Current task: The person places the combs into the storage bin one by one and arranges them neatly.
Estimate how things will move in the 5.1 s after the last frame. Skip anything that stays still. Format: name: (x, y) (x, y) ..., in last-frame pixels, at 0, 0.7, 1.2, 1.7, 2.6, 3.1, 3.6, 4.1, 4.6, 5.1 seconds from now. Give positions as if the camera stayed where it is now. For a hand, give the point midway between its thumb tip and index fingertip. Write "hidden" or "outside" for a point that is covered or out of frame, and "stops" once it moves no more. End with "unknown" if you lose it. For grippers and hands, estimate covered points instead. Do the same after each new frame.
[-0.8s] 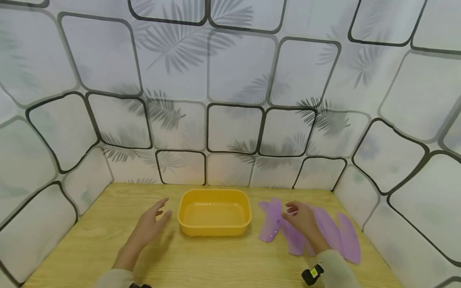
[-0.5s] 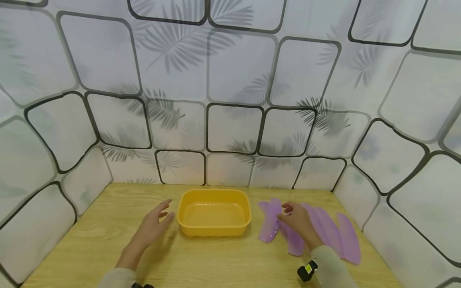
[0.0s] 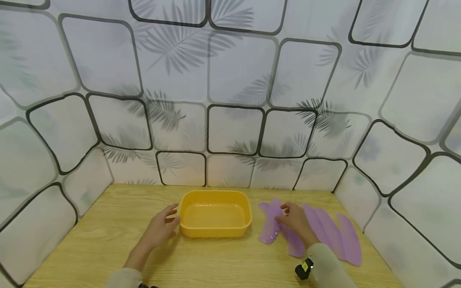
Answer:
translucent purple comb: (272, 222) (272, 221) (273, 222) (272, 221) (271, 221) (271, 222) (271, 222) (272, 220) (273, 216) (270, 208)
right hand: (278, 213) (277, 214) (274, 212) (273, 212) (270, 215) (269, 215) (269, 216) (269, 213) (272, 206) (271, 198)

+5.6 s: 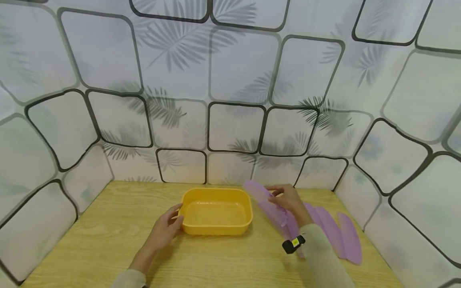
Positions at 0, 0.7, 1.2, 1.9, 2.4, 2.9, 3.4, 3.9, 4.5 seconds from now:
translucent purple comb: (266, 202) (257, 201) (249, 200) (238, 200) (229, 202) (221, 204) (218, 210) (218, 215) (216, 218)
right hand: (267, 193) (257, 192) (247, 192) (236, 193) (227, 195) (219, 198) (217, 203) (216, 209) (216, 212)

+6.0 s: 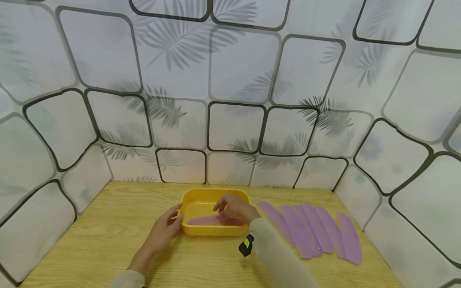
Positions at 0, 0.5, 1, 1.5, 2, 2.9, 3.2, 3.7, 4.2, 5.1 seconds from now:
right hand: (218, 214) (226, 205) (243, 203) (262, 207) (274, 212) (288, 215) (291, 217) (293, 220) (294, 223) (293, 225)

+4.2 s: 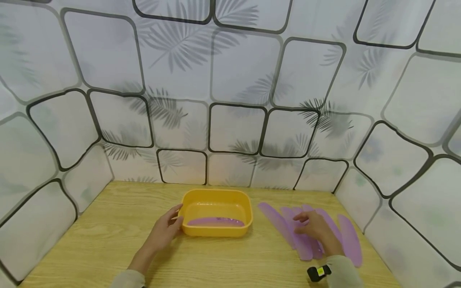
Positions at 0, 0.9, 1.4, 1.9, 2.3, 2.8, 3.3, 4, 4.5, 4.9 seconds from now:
translucent purple comb: (297, 233) (297, 233) (297, 233) (297, 233) (297, 233) (296, 231) (295, 228) (292, 223) (290, 219) (286, 214)
right hand: (294, 225) (293, 227) (294, 227) (296, 227) (297, 225) (297, 222) (295, 219) (291, 213) (288, 208) (283, 203)

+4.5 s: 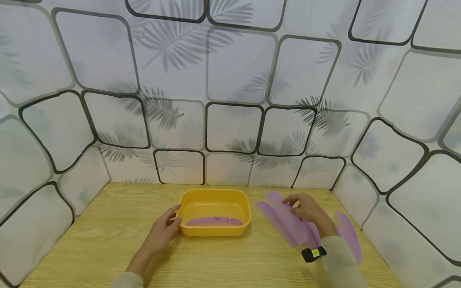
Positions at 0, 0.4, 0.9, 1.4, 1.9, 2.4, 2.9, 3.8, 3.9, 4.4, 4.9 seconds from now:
translucent purple comb: (288, 218) (284, 213) (277, 209) (271, 207) (265, 205) (261, 205) (255, 204) (244, 202) (242, 202) (236, 201) (229, 202)
right hand: (286, 206) (281, 202) (275, 198) (269, 196) (264, 195) (258, 195) (252, 195) (243, 194) (241, 194) (235, 194) (228, 194)

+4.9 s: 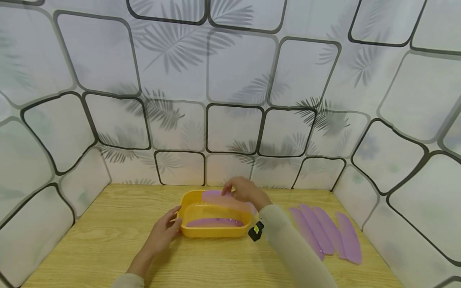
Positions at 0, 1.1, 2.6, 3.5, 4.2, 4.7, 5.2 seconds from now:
translucent purple comb: (230, 202) (221, 206) (218, 211) stops
right hand: (228, 194) (218, 198) (218, 204) (216, 205) (214, 205) (216, 203) (223, 200)

